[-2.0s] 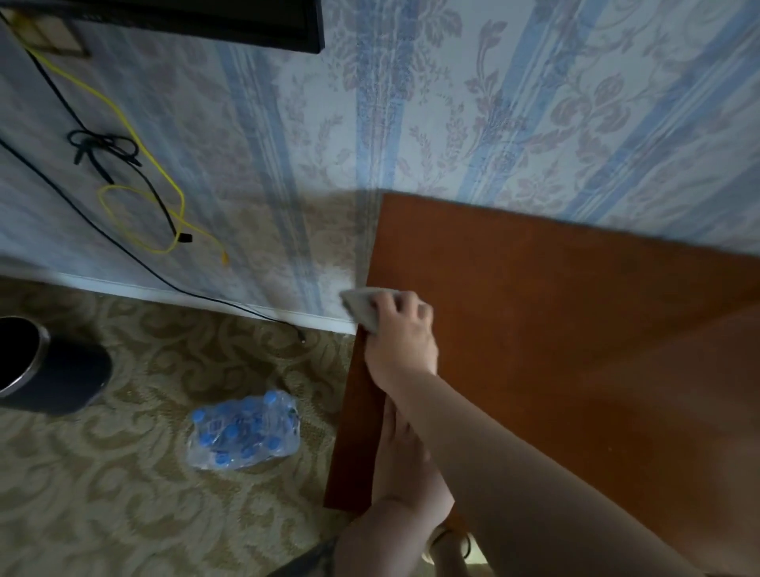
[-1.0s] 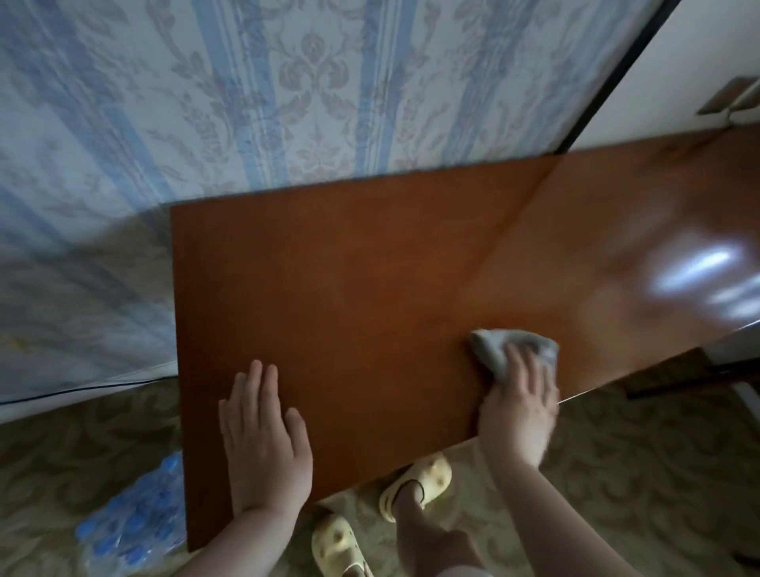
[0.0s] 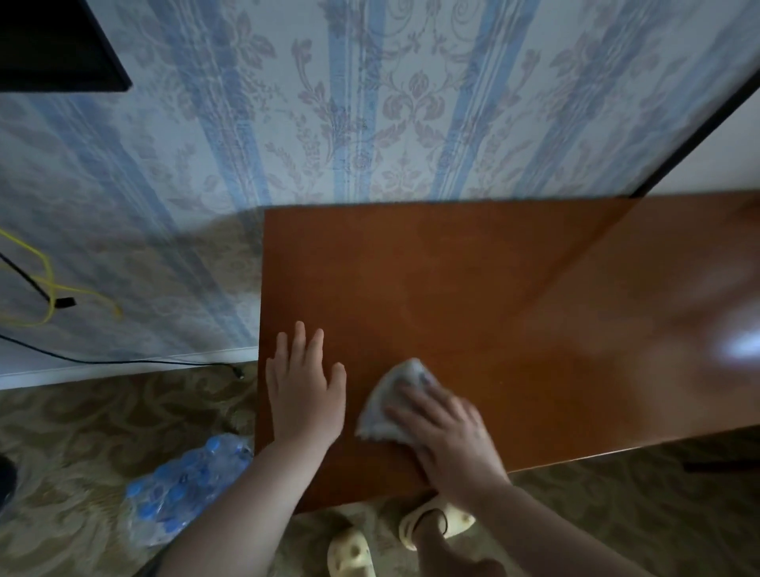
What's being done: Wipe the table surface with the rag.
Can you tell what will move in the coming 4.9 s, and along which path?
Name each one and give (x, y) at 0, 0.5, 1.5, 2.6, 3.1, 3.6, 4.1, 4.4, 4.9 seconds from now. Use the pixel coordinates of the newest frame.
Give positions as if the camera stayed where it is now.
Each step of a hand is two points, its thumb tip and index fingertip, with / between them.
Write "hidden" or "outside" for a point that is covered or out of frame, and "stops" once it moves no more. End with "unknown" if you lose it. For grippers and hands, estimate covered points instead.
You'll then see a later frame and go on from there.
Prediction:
gray cleaning rag: (397, 404) (380, 308) (404, 269) (341, 217) (256, 242) (260, 246) (266, 241) (332, 219) (383, 227)
left hand: (334, 355)/(316, 320) (341, 346)/(315, 320) (342, 343)/(308, 328) (341, 294)/(314, 281) (342, 297)/(317, 292) (343, 298)/(319, 293) (343, 296)/(319, 292) (342, 295)/(314, 281) (343, 296)/(315, 282)
right hand: (411, 437)/(388, 399) (392, 332)/(374, 296) (397, 294)/(391, 261) (340, 234)/(333, 205) (266, 251)/(238, 229) (272, 254)/(243, 232) (270, 247)/(249, 223) (338, 237)/(329, 204) (377, 247)/(379, 220)

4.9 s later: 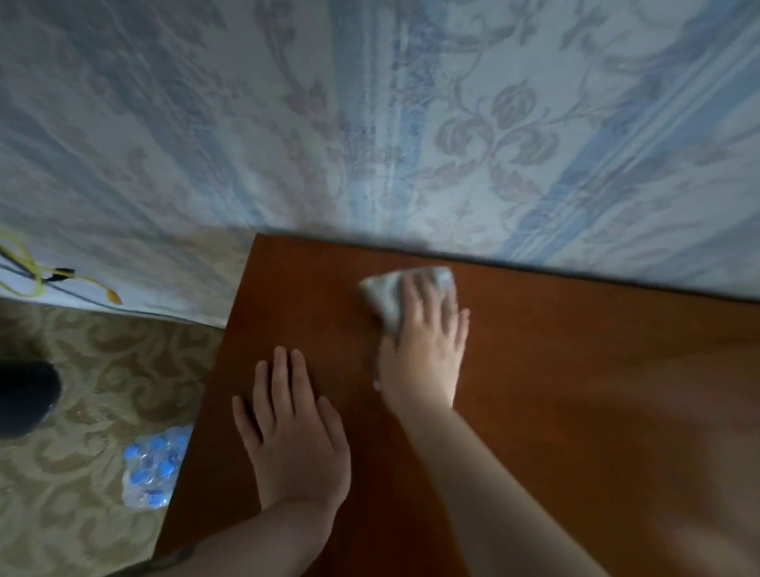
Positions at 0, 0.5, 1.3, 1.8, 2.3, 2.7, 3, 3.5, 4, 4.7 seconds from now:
gray cleaning rag: (408, 297) (397, 390) outside outside (539, 493) (368, 375) (136, 390) (150, 387) (321, 512) outside
left hand: (321, 399)/(295, 358) (320, 396)/(296, 353) (446, 552)/(458, 483) outside/(475, 499) (267, 502)/(244, 446) (270, 506)/(249, 450) (284, 510)/(243, 450) (285, 511)/(242, 449) (262, 497)/(241, 444) (507, 562)/(522, 508)
right hand: (390, 332)/(409, 281) (391, 425)/(401, 364) outside/(614, 550) outside (499, 499)/(556, 465) (363, 409)/(376, 351) (185, 404)/(140, 353) (186, 396)/(141, 361) outside/(306, 502) outside

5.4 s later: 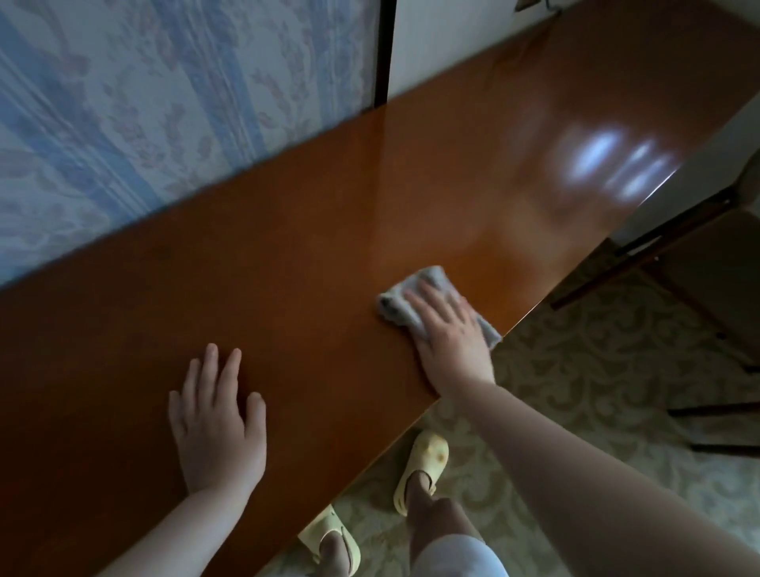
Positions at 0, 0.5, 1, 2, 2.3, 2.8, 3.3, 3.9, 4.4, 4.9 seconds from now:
gray cleaning rag: (430, 305) (376, 272) (303, 227) (282, 252) (412, 254) (532, 263) (523, 247) (578, 185) (558, 145) (597, 156)
left hand: (251, 393)/(232, 355) (196, 330)/(160, 318) (196, 331)/(159, 317) (199, 334)/(173, 328) (206, 338)/(168, 318) (401, 267)/(395, 233) (475, 214)/(473, 184) (489, 204)/(473, 186) (487, 205)/(468, 192) (483, 193)/(473, 175)
right hand: (419, 324)/(409, 291) (362, 297)/(348, 267) (301, 250)/(277, 222) (270, 282)/(259, 246) (393, 267)/(402, 232) (521, 287)/(529, 248) (501, 270)/(495, 231) (563, 196)/(561, 166) (542, 151)/(550, 123) (578, 166)/(585, 142)

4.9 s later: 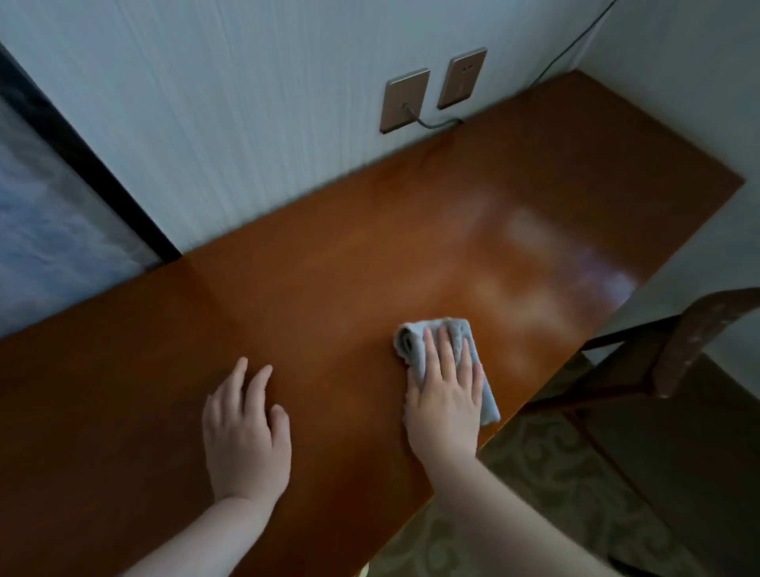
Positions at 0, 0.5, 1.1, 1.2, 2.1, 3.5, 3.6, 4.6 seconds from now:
gray cleaning rag: (442, 357) (464, 345) (535, 278) (594, 276) (638, 245) (598, 189) (621, 217) (611, 202)
left hand: (273, 409)/(267, 378) (412, 328)/(409, 291) (472, 277)/(462, 253) (476, 276)/(462, 253) (469, 272)/(457, 251) (465, 219)/(443, 205) (471, 212)/(449, 203) (548, 142)/(537, 123)
right hand: (415, 370)/(432, 332) (437, 363)/(443, 324) (524, 294)/(518, 261) (572, 281)/(575, 254) (615, 251)/(630, 224) (582, 197)/(589, 175) (600, 224)/(610, 201) (597, 218)/(595, 185)

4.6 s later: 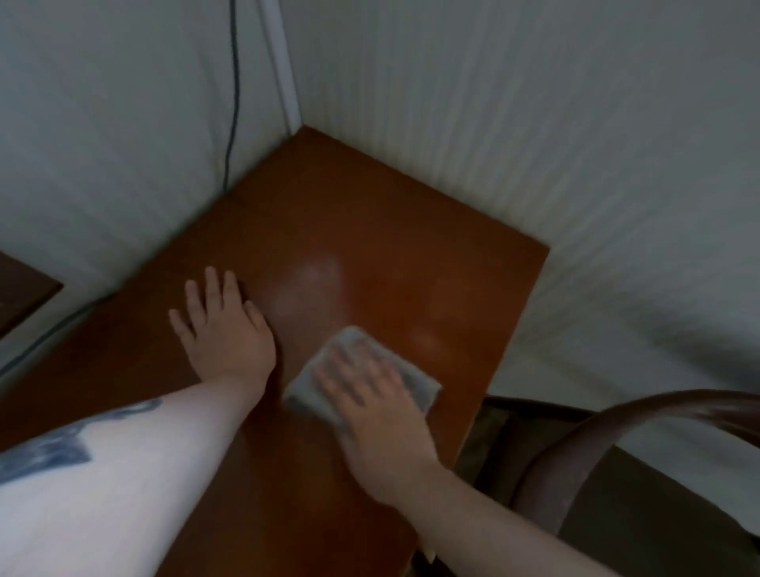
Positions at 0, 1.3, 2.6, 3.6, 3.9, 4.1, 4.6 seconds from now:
gray cleaning rag: (357, 381) (296, 203) (525, 259) (527, 259) (525, 245) (514, 276) (507, 291)
left hand: (245, 300)/(223, 269) (234, 305)/(216, 285) (449, 354)/(442, 320) (446, 360)/(440, 328) (446, 359)/(440, 327) (447, 359)/(440, 327) (450, 354)/(445, 321)
right hand: (340, 419)/(323, 363) (278, 221)/(285, 182) (522, 262)/(532, 253) (522, 260)/(522, 242) (529, 247)/(531, 232) (503, 285)/(509, 264) (507, 295)/(509, 280)

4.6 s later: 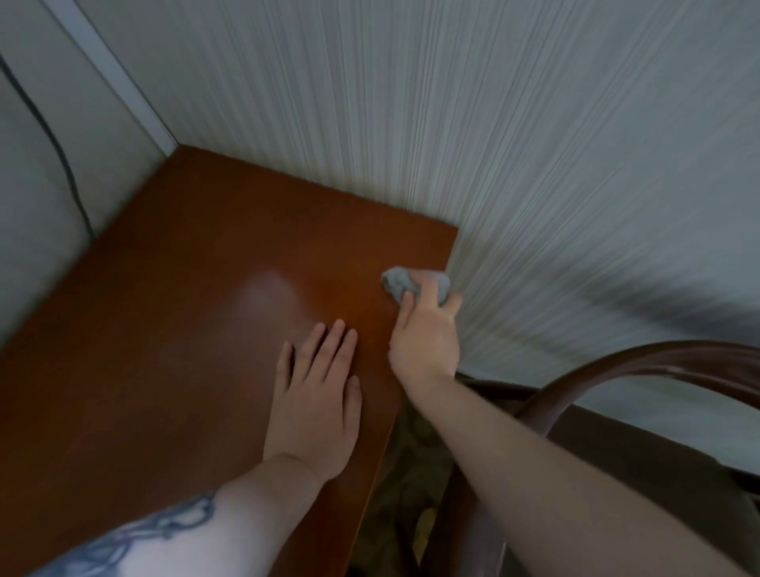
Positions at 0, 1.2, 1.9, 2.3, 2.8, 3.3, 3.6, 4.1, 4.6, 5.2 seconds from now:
gray cleaning rag: (416, 287) (351, 451) (361, 426) (357, 442) (360, 442) (331, 521) (312, 576) outside outside outside
left hand: (353, 373)/(351, 334) outside/(251, 530) outside/(251, 529) outside/(251, 530) outside/(249, 527) outside outside outside outside outside
right hand: (415, 292)/(417, 274) (328, 469)/(330, 430) (350, 438)/(356, 392) (339, 451)/(344, 409) (337, 456)/(361, 407) (296, 545)/(332, 489) outside/(315, 536) outside/(288, 556) outside outside

